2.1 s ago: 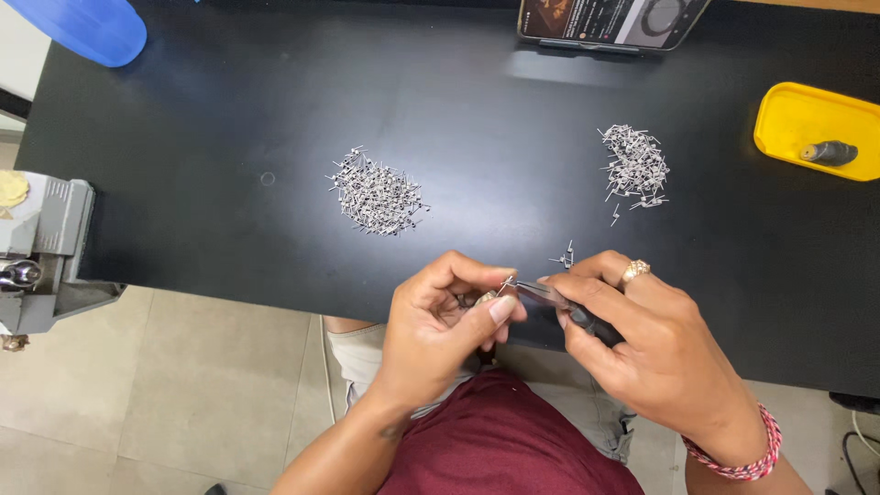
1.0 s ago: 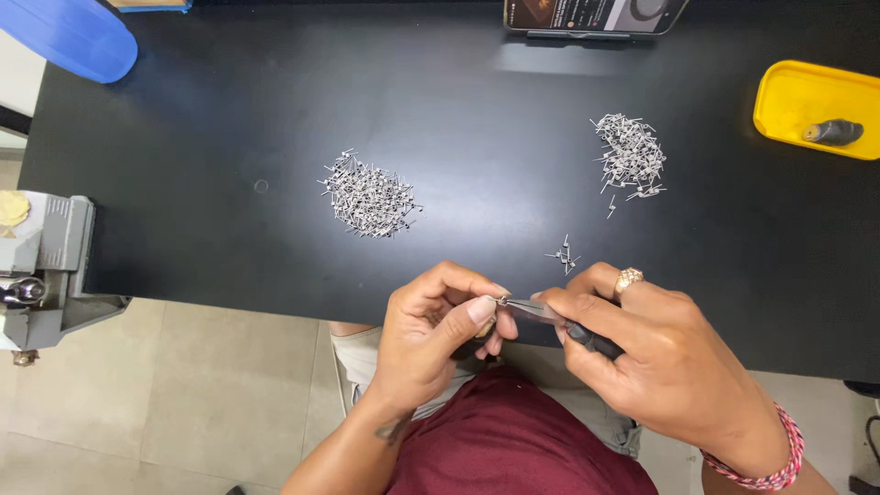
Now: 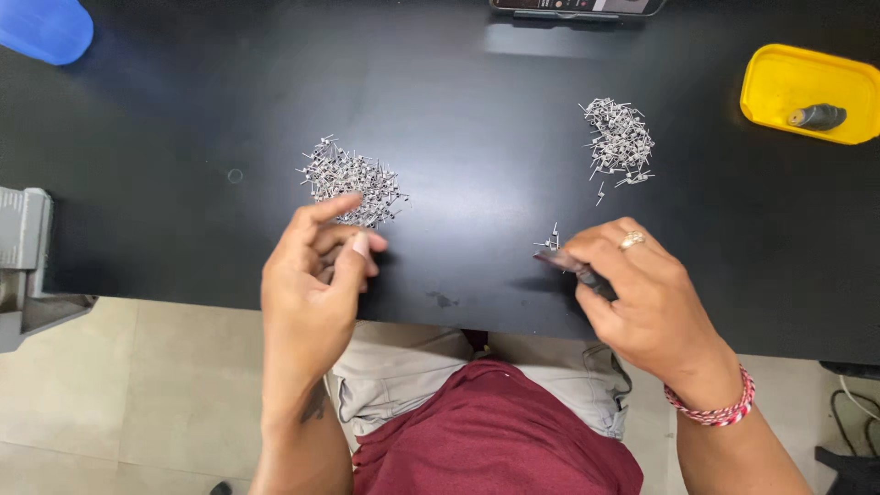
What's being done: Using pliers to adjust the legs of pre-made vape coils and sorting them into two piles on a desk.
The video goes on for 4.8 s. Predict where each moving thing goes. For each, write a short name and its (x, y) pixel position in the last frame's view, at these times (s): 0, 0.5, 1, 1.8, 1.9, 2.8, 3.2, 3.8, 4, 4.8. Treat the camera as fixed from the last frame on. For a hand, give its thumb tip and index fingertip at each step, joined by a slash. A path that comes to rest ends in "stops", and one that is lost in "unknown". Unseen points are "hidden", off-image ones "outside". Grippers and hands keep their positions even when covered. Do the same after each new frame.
black-handled pliers: (577, 269) (628, 279) (617, 281) (540, 291) (539, 291) (546, 296) (550, 305) (546, 314) (553, 307) (556, 254)
black coil jig with brass tip: (481, 321) (488, 319) (474, 315) (454, 323) (457, 324) (445, 319) (454, 314) (454, 343) (451, 337) (385, 264)
small wire coil: hidden hidden (526, 286) (486, 264) (490, 268) (490, 267) (493, 281) (486, 301) (478, 291) (313, 75)
left hand: (360, 239)/(357, 205) (522, 310)/(529, 289) (513, 298)/(517, 282) (468, 278)/(476, 274) (471, 281)/(477, 277) (477, 287)/(476, 277) (491, 305)/(478, 289) (473, 309)/(482, 294) (463, 305)/(473, 295) (398, 263)/(394, 206)
right hand: (592, 275)/(568, 264) (574, 289)/(593, 278) (571, 299)/(577, 276) (541, 295)/(520, 275) (543, 296)/(519, 279) (551, 306)/(528, 282) (549, 307)/(525, 295) (552, 319)/(526, 300) (559, 310)/(533, 291) (575, 258)/(554, 246)

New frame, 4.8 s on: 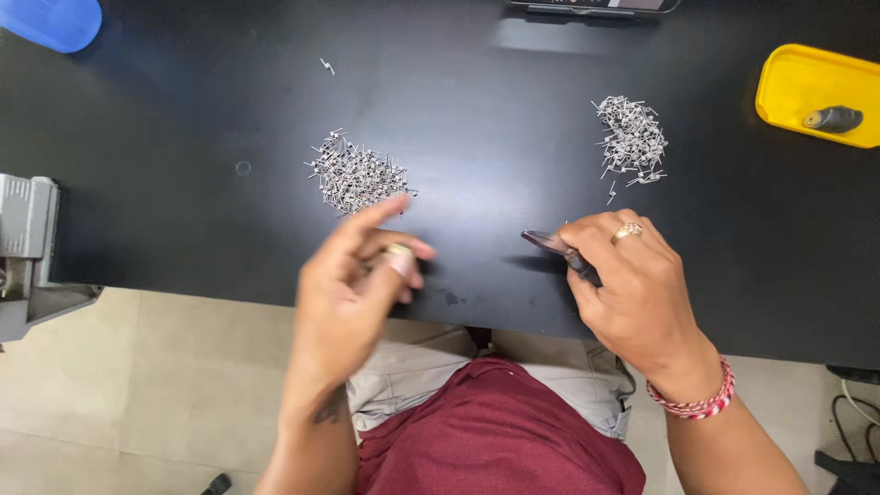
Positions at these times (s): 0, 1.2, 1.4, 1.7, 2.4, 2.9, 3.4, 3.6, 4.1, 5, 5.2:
black-handled pliers: (567, 252) (620, 286) (571, 286) (563, 286) (559, 302) (562, 310) (567, 303) (568, 304) (546, 311) (574, 268) (582, 265)
black coil jig with brass tip: (395, 258) (486, 309) (469, 314) (473, 315) (451, 300) (463, 347) (466, 322) (448, 302) (441, 313) (388, 245) (458, 271)
small wire coil: hidden (513, 260) (499, 256) (506, 261) (501, 274) (500, 285) (490, 279) (480, 282) (487, 301) hidden hidden
left hand: (408, 258)/(405, 201) (503, 272)/(511, 266) (486, 267)/(497, 264) (489, 269)/(499, 269) (490, 268)/(491, 278) (499, 306)/(482, 298) (482, 286)/(490, 280) (480, 290)/(477, 246) (480, 308)/(477, 304) (398, 241)/(402, 222) (470, 274)/(480, 249)
right hand: (585, 257)/(565, 244) (587, 296)/(581, 269) (566, 294)/(548, 270) (563, 289)/(535, 269) (564, 309)/(538, 285) (568, 313)/(535, 294) (573, 310)/(546, 283) (573, 307)/(545, 280) (557, 309)/(523, 287) (590, 263)/(568, 255) (593, 262)/(577, 257)

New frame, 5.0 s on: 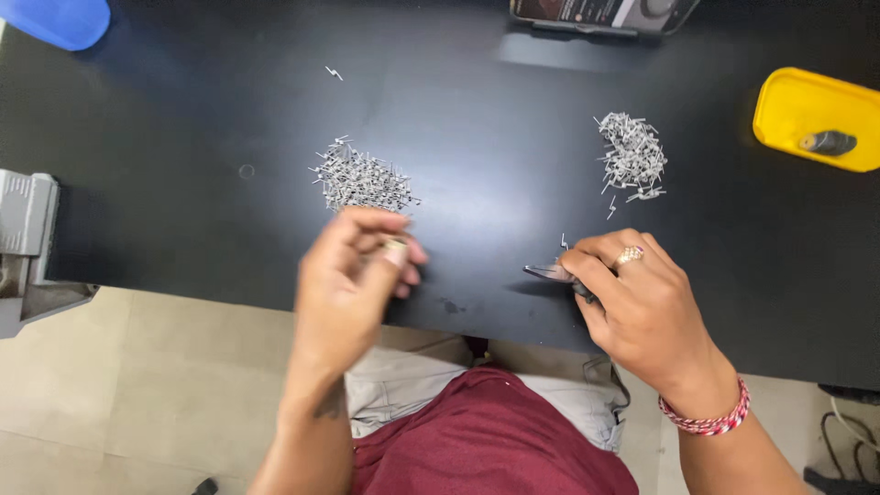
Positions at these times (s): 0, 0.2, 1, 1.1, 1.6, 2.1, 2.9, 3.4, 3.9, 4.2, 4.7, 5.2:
black-handled pliers: (572, 279) (580, 276) (635, 285) (627, 288) (619, 284) (595, 285) (565, 307) (564, 312) (559, 319) (552, 338) (570, 316) (591, 263)
black coil jig with brass tip: (389, 252) (458, 279) (497, 319) (497, 321) (491, 325) (489, 323) (474, 339) (461, 325) (465, 320) (464, 358) (459, 348) (328, 264)
small wire coil: hidden hidden (562, 294) (557, 301) (551, 309) (543, 307) (509, 273) (505, 280) (501, 295) (494, 324) (487, 302) hidden
left hand: (399, 248)/(404, 229) (470, 282)/(480, 258) (542, 309)/(553, 299) (544, 312)/(545, 304) (541, 315)/(533, 299) (536, 313)/(531, 297) (506, 298)/(520, 270) (495, 295)/(495, 281) (505, 307)/(493, 298) (489, 314)/(522, 289) (474, 314)/(481, 306) (365, 245)/(338, 174)
right hand: (588, 275)/(567, 266) (591, 273)/(575, 268) (575, 291)/(601, 284) (569, 296)/(595, 289) (561, 307)/(587, 294) (554, 311)/(570, 292) (560, 313)/(539, 288) (560, 320)/(541, 291) (566, 324)/(534, 304) (553, 337)/(529, 321) (576, 325)/(548, 305) (597, 268)/(585, 255)

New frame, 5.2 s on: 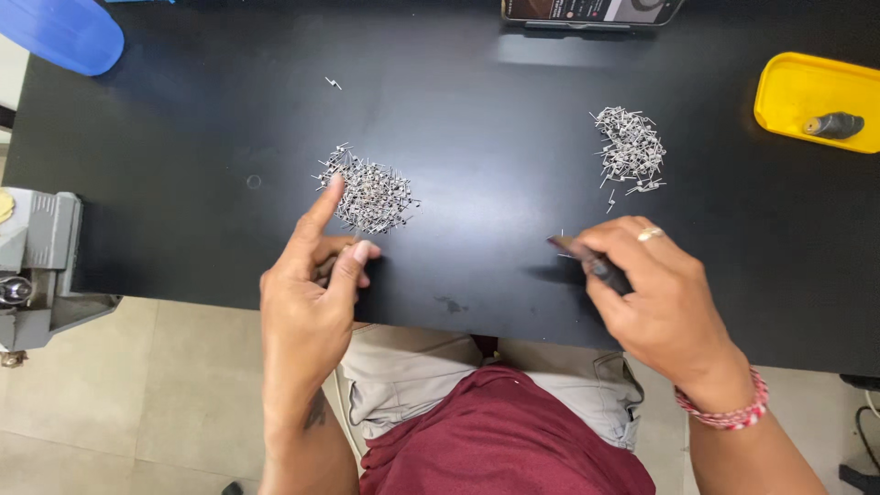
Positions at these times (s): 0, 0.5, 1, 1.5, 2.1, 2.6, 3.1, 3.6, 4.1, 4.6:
black-handled pliers: (590, 258) (619, 277) (601, 303) (584, 306) (545, 296) (545, 302) (537, 318) (551, 323) (627, 260) (556, 240)
black coil jig with brass tip: (330, 268) (482, 318) (496, 326) (461, 322) (461, 324) (447, 301) (453, 326) (460, 353) (432, 312) (406, 275)
small wire coil: (558, 272) (550, 288) (543, 304) (490, 266) (491, 270) (483, 272) (481, 294) (488, 301) hidden hidden
small wire coil: (562, 235) (562, 235) (562, 235) (562, 235) (562, 235) (562, 235) (562, 235) (562, 235) (562, 235) (548, 260)
left hand: (365, 248)/(337, 181) (514, 310)/(525, 288) (531, 321)/(527, 294) (477, 278)/(488, 274) (473, 280)/(482, 279) (481, 291)/(476, 265) (470, 290)/(470, 292) (482, 319)/(468, 315) (388, 260)/(391, 247) (419, 275)/(418, 254)
right hand: (596, 263)/(583, 251) (563, 284)/(590, 276) (550, 314)/(567, 300) (566, 310)/(553, 286) (548, 297)/(524, 273) (545, 311)/(526, 285) (549, 324)/(518, 307) (560, 327)/(524, 309) (620, 271)/(611, 256) (563, 250)/(556, 235)

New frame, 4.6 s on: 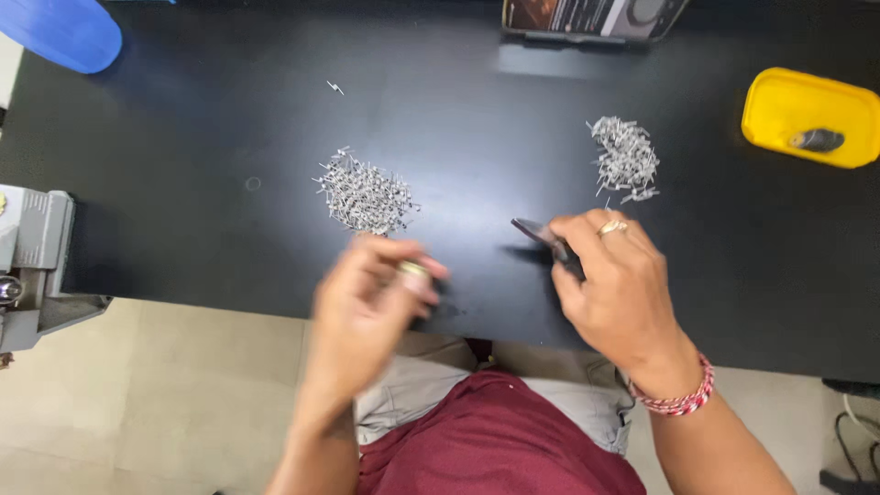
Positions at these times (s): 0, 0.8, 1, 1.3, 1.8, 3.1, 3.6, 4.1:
black-handled pliers: (554, 242) (576, 293) (585, 297) (548, 296) (550, 291) (544, 309) (549, 315) (555, 311)
black coil jig with brass tip: (408, 275) (476, 319) (471, 324) (454, 324) (456, 325) (435, 307) (463, 343) (435, 314)
small wire coil: (547, 265) (525, 300) (499, 274) (481, 267) (486, 271) (485, 282) (491, 293) (475, 296)
left hand: (421, 275)/(420, 254) (518, 308)/(510, 298) (488, 287)/(496, 281) (470, 279)/(482, 273) (472, 281)/(480, 278) (488, 294)/(478, 283) (483, 306)/(478, 303) (474, 308)/(466, 284)
right hand: (561, 253)/(554, 238) (535, 305)/(546, 289) (554, 303)/(551, 284) (551, 300)/(527, 279) (553, 295)/(527, 275) (556, 317)/(523, 295) (561, 316)/(521, 302) (561, 314)/(530, 286)

